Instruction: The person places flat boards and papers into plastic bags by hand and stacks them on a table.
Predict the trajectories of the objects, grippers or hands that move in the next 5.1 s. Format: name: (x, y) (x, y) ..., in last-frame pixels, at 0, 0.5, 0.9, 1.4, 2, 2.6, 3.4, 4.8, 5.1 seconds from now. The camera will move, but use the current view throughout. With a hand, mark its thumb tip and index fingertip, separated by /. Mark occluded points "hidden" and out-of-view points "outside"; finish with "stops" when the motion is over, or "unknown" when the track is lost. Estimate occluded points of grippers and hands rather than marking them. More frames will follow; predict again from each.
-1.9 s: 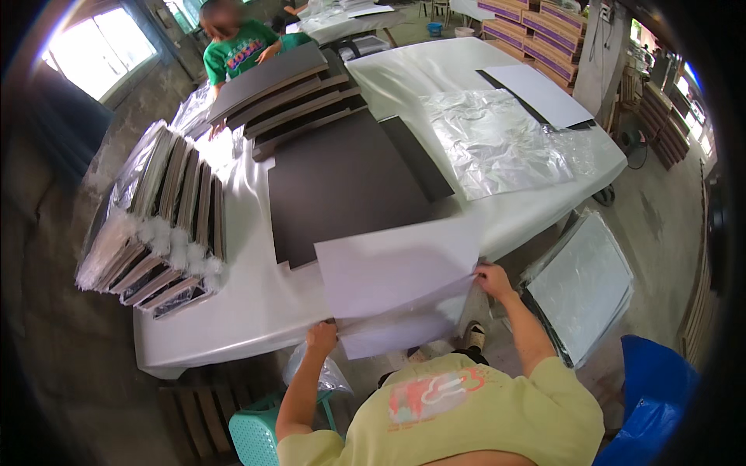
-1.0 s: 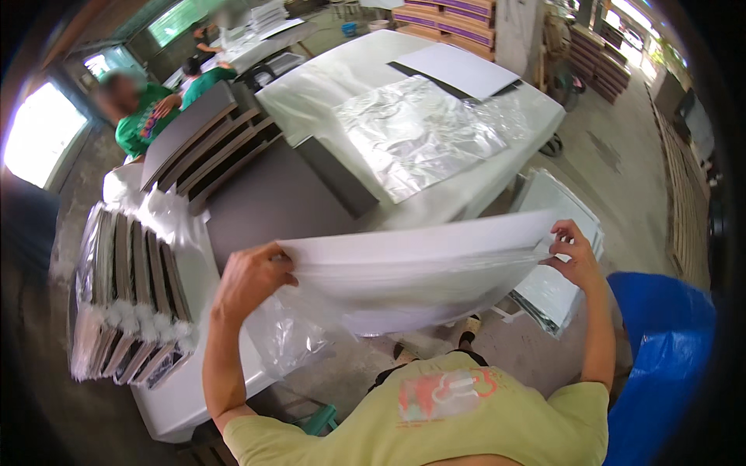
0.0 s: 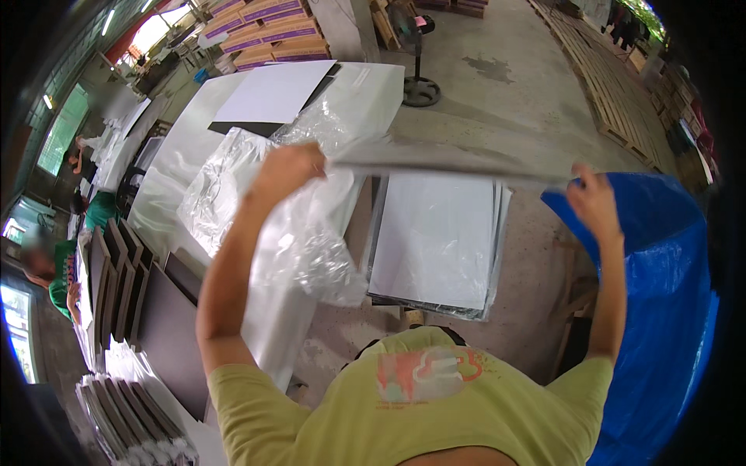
black and white board: (449, 172) (430, 235) (423, 238) stops
clear plastic bag: (449, 172) (433, 235) (424, 237) stops
clear plastic bag: (305, 250) (335, 251) (321, 304) (303, 367) (261, 405) (238, 406) (226, 417) (227, 464) (216, 422)
left hand: (320, 174)/(316, 170) (356, 291)/(355, 288) (320, 327)/(319, 313) (291, 399)/(289, 390) (209, 396)/(203, 379) (224, 404)/(226, 403) (193, 399)/(197, 400) outside/(190, 447) outside/(205, 449)
right hand: (575, 193)/(576, 190) (489, 311)/(488, 309) (419, 311)/(412, 299) (423, 309)/(421, 303) (259, 392)/(247, 377) (205, 381)/(194, 364) (195, 390)/(198, 389) (240, 410)/(229, 394) (210, 373)/(201, 380)

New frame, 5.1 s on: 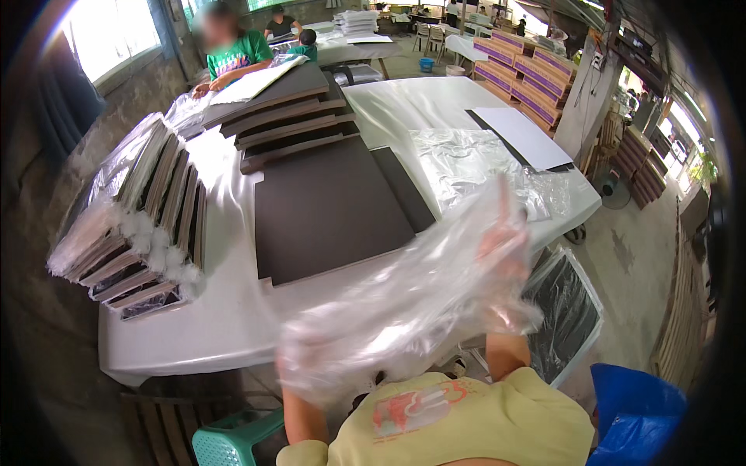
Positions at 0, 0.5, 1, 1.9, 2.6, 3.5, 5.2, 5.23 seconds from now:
black and white board: (330, 210) (330, 210) (330, 210) (331, 208) (341, 248) (353, 282) (518, 287) (525, 288)
clear plastic bag: (408, 297) (401, 303) (369, 321) (352, 273) (371, 318) (376, 329) (508, 317) (516, 316)
left hand: (239, 358)/(270, 309) (247, 355)/(275, 306) (294, 369)/(288, 347) (274, 298)/(269, 276) (302, 348)/(298, 339) (291, 335)/(286, 330) (418, 286)/(421, 275) (432, 280)/(435, 270)
right hand: (499, 250)/(452, 249) (504, 272)/(486, 262) (452, 288)/(436, 265) (428, 241)/(427, 231) (445, 287)/(444, 278) (441, 277)/(443, 273) (563, 336)/(565, 330) (568, 339)/(571, 333)

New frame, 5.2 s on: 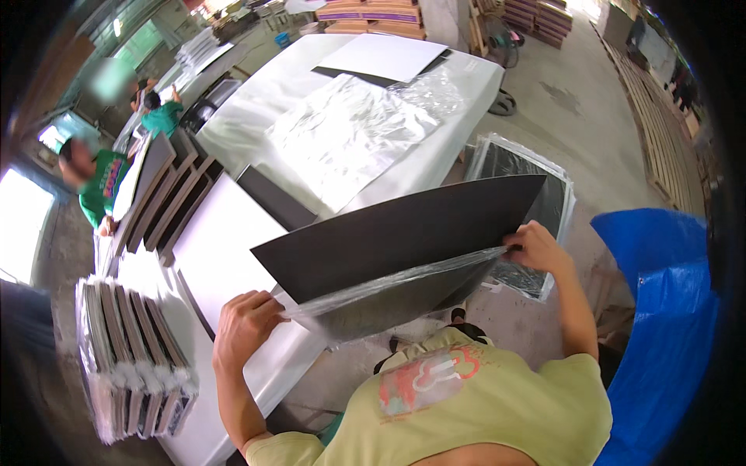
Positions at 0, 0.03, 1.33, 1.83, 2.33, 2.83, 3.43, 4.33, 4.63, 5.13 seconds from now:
black and white board: (399, 254) (405, 252) (525, 195) (503, 205) stops
clear plastic bag: (394, 301) (399, 296) (527, 195) (504, 204) stops
clear plastic bag: (347, 137) (347, 137) (347, 137) (347, 137) (354, 130) (352, 136) (326, 111) (332, 351) (360, 355) (308, 385)
left hand: (284, 321)/(277, 313) (290, 311)/(284, 303) (463, 195)/(463, 194) (386, 195)/(379, 184) (337, 179)/(335, 177) (351, 159)/(348, 158) (251, 83)/(248, 85) (315, 386)/(311, 388) (281, 377)/(284, 379) (276, 375)/(263, 370)
right hand: (507, 257)/(507, 248) (516, 256)/(517, 247) (583, 274)/(584, 274) (547, 302)/(547, 299) (520, 238)/(523, 236) (395, 171)/(386, 154) (372, 177)/(373, 168) (364, 343)/(339, 349) (382, 344)/(370, 347) (284, 361)/(279, 353)

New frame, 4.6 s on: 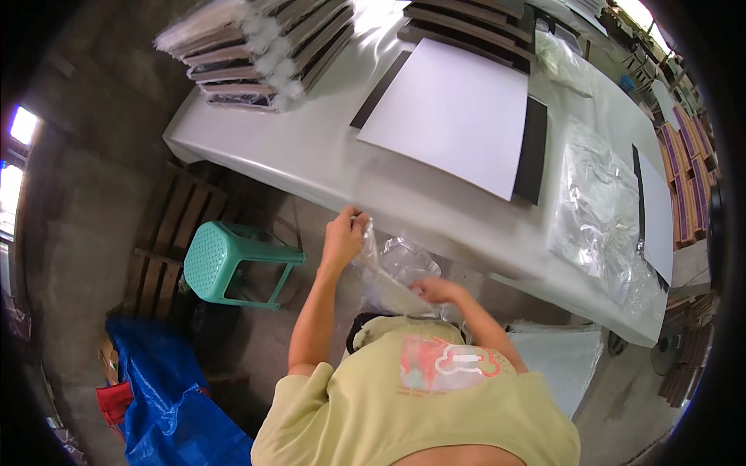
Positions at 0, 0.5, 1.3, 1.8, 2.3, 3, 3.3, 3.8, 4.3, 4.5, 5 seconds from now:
clear plastic bag: (396, 277) (343, 233) (375, 250) (390, 245) (390, 249) (383, 242) (411, 305) (369, 258) (375, 264) (386, 258) (337, 238)
clear plastic bag: hidden hidden hidden hidden hidden hidden (261, 278) (283, 233) (332, 225) hidden hidden
left hand: (363, 216)/(359, 218) (368, 212)/(361, 191) (376, 205)/(381, 210) (374, 206)/(371, 198) (369, 198)/(372, 208) (286, 191)/(295, 208) (201, 235)/(189, 231) (378, 227)/(380, 202) (386, 218)/(381, 207) (383, 220)/(383, 210) (249, 157)/(264, 144)
right hand: (416, 298)/(407, 285) (383, 214)/(388, 204) (396, 201)/(401, 199) (404, 198)/(406, 187) (395, 203)/(409, 188) (476, 218)/(479, 215) (535, 300)/(542, 299) (381, 209)/(384, 213) (387, 207)/(397, 217) (405, 205)/(397, 215) (429, 323)/(424, 306)

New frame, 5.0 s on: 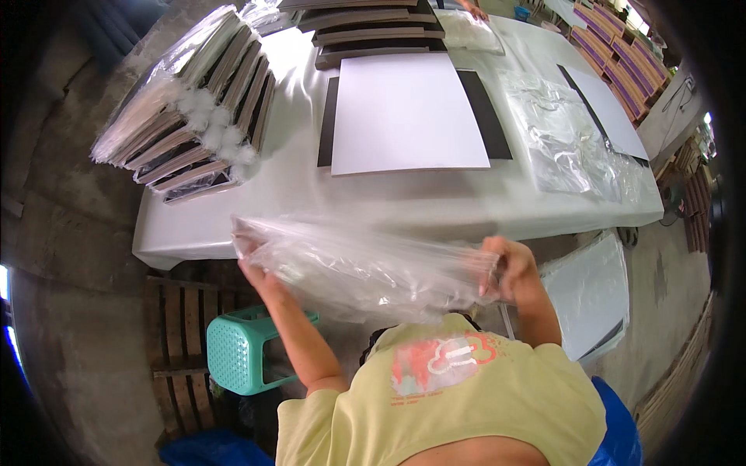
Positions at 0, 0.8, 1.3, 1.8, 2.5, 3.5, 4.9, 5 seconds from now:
black and white board: (404, 113) (404, 113) (404, 113) (404, 113) (407, 124) (409, 173) (410, 226) (410, 209)
clear plastic bag: (367, 270) (400, 234) (463, 230) (407, 197) (410, 199) (406, 248) (422, 279) (418, 258)
clear plastic bag: hidden hidden hidden (342, 271) (347, 260) (329, 291) (311, 271) (306, 264)
left hand: (247, 228)/(254, 211) (284, 248)/(293, 225) (325, 282)/(340, 267) (327, 198)/(322, 177) (328, 192)/(329, 179) (320, 238)/(315, 224) (341, 287)/(341, 281) (336, 270)/(334, 264)
right hand: (493, 299)/(481, 288) (515, 235)/(487, 230) (570, 200)/(555, 170) (492, 184)/(496, 165) (502, 181)/(500, 167) (493, 247)/(497, 242) (501, 263)/(501, 254) (499, 251)/(499, 242)

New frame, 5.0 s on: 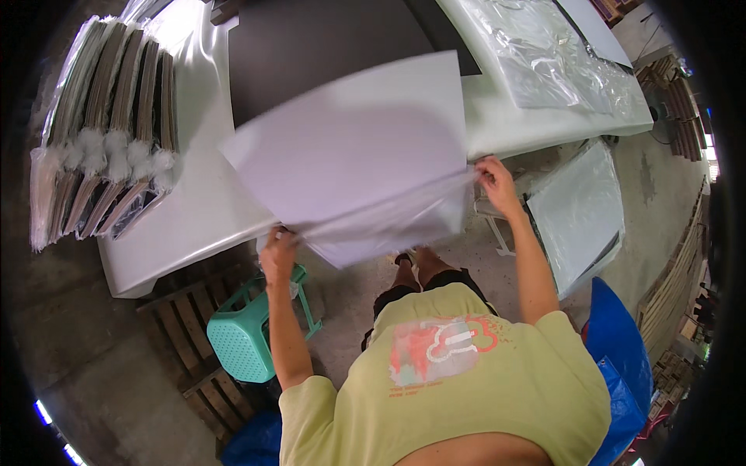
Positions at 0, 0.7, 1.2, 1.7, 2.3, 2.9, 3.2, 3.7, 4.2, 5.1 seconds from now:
black and white board: (361, 161) (426, 229) (600, 187) (666, 244) (583, 223) stops
clear plastic bag: (385, 221) (425, 231) (593, 186) (665, 243) (586, 223) stops
clear plastic bag: (266, 250) (290, 283) (492, 195) (634, 106) (532, 136) (439, 243) (407, 238) (389, 223) (370, 193) (370, 208)
left hand: (300, 245)/(296, 239) (296, 241)/(305, 240) (566, 79)/(577, 83) (635, 163)/(639, 168) (523, 187)/(519, 192) (429, 197)/(440, 192) (359, 180)/(364, 150) (378, 180)/(381, 175) (333, 182)/(339, 185) (375, 169)/(357, 171)
right hand: (479, 183)/(478, 173) (532, 220)/(539, 216) (668, 233)/(671, 233) (654, 329)/(654, 331) (556, 298)/(559, 295) (456, 228)/(446, 201) (408, 201)/(406, 185) (396, 163)/(397, 150) (385, 164)/(386, 153) (392, 144)/(393, 136)

